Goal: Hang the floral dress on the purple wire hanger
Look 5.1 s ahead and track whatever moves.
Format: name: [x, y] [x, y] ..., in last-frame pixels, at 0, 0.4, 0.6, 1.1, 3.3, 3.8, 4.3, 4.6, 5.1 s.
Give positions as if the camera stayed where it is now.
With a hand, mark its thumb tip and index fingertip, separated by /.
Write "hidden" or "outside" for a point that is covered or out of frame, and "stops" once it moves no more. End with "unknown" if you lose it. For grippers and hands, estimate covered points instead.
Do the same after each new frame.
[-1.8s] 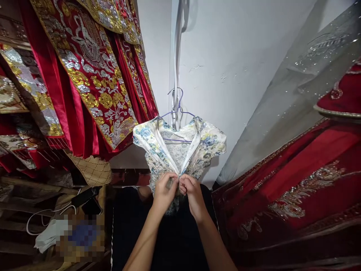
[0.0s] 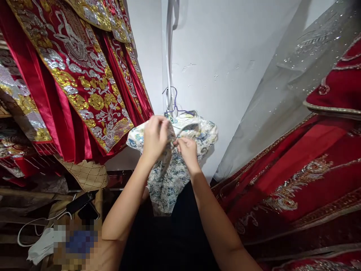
floral dress: [171, 160] [168, 160] [171, 159] [164, 196] [175, 161] [178, 157] [159, 186] [130, 209] [148, 164]
purple wire hanger: [175, 111] [175, 111] [175, 111] [175, 111] [169, 112] [172, 109] [155, 136] [134, 146] [149, 110]
left hand: [167, 121]/[168, 124] [132, 156]/[131, 155] [150, 160]/[151, 161] [163, 162]/[165, 161] [150, 123]/[148, 119] [153, 123]/[156, 119] [168, 120]/[168, 131] [153, 120]/[172, 137] [140, 148]/[150, 148]
right hand: [179, 141]/[175, 146] [176, 167]/[171, 172] [175, 169]/[171, 177] [168, 169]/[159, 173] unknown

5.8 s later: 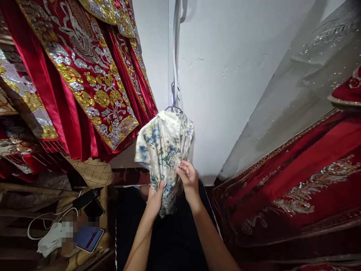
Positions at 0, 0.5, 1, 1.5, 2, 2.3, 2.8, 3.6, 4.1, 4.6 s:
floral dress: [166, 154] [166, 154] [170, 159] [174, 156] [171, 151] [175, 153] [165, 147] [172, 160] [187, 186] [195, 189]
left hand: [162, 180]/[159, 172] [160, 182]/[158, 175] [161, 186]/[153, 177] [174, 182]/[175, 184] [180, 184]/[182, 186] [172, 143]/[174, 132] [120, 119]/[124, 120] [141, 157]/[143, 156] [186, 166]/[187, 169] [205, 185]/[207, 185]
right hand: [178, 168]/[180, 159] [182, 169]/[182, 176] [181, 174]/[181, 180] [177, 168]/[175, 171] [181, 123]/[180, 126] [181, 128]/[180, 131] [175, 144]/[177, 149] [176, 177]/[178, 182] [193, 165]/[184, 168] [204, 164]/[187, 168]

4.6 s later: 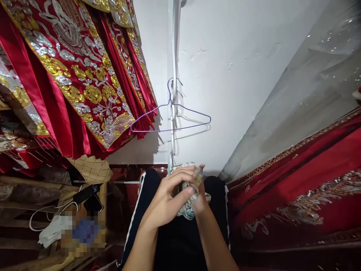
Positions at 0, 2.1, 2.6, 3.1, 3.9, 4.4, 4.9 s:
floral dress: [188, 194] [182, 152] [177, 158] [175, 152] [168, 212] [173, 155] [172, 156]
purple wire hanger: [170, 111] [172, 102] [170, 108] [153, 108] [186, 161] [195, 105] [175, 107]
left hand: [197, 191]/[200, 192] [140, 116]/[140, 115] [148, 118]/[146, 123] [151, 114]/[149, 119] [205, 146]/[202, 148] unknown
right hand: [200, 166]/[181, 170] [216, 112]/[209, 122] [205, 134]/[202, 136] unknown

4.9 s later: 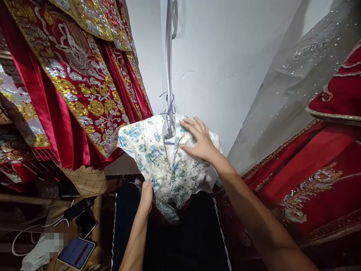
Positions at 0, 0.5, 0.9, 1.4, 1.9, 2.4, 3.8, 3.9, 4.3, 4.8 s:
floral dress: [169, 162] [161, 159] [168, 160] [170, 157] [168, 156] [169, 162] [169, 159] [171, 161] [174, 158] [177, 158]
left hand: [153, 177]/[155, 175] [167, 185]/[162, 175] [157, 180]/[144, 174] [172, 165]/[169, 160] [169, 158]/[167, 165] [170, 179]/[171, 188] [169, 172]/[169, 172] [166, 148]/[167, 139] [169, 127]/[170, 128] [139, 160]/[140, 156]
right hand: [180, 144]/[180, 122] [173, 176]/[173, 173] [182, 180]/[183, 187] [177, 181]/[175, 186] [176, 182]/[173, 187] [175, 180]/[174, 184] [175, 130]/[172, 135] [176, 132]/[173, 138] [176, 142]/[176, 148] [183, 169]/[181, 176]

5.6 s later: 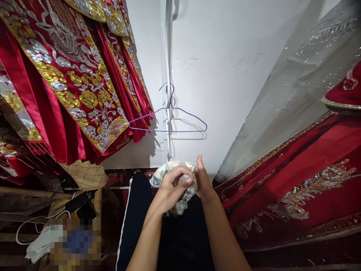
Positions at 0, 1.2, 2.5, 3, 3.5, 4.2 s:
floral dress: [176, 184] [163, 170] [171, 162] [181, 154] [175, 158] [181, 159]
left hand: [191, 176]/[195, 176] [135, 153]/[130, 158] [153, 121]/[156, 121] [147, 116]/[148, 117] [150, 118]/[146, 127] [167, 109]/[164, 103]
right hand: [196, 155]/[178, 169] [188, 140]/[181, 134] [195, 137]/[198, 119] [210, 115]/[207, 123] [214, 127]/[205, 129] [208, 136]/[198, 134]

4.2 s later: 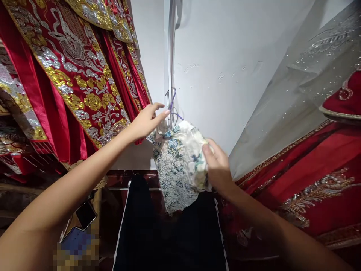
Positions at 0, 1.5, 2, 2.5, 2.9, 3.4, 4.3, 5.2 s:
floral dress: [180, 162] [155, 167] [170, 163] [158, 160] [159, 161] [153, 161] [163, 158] [161, 156]
purple wire hanger: [172, 115] [154, 107] [164, 115] stops
left hand: [168, 113]/[165, 106] [120, 117]/[135, 120] [158, 169]/[154, 163] [156, 177]/[153, 167] [161, 179]/[158, 170] [138, 174]/[129, 170] [170, 184]/[169, 188] [117, 146]/[119, 147]
right hand: [207, 140]/[197, 138] [176, 127]/[177, 105] [181, 148]/[174, 141] [168, 168]/[170, 172] [173, 170]/[172, 174] [172, 175]/[171, 183] [171, 119]/[169, 127] [167, 158]/[167, 165]

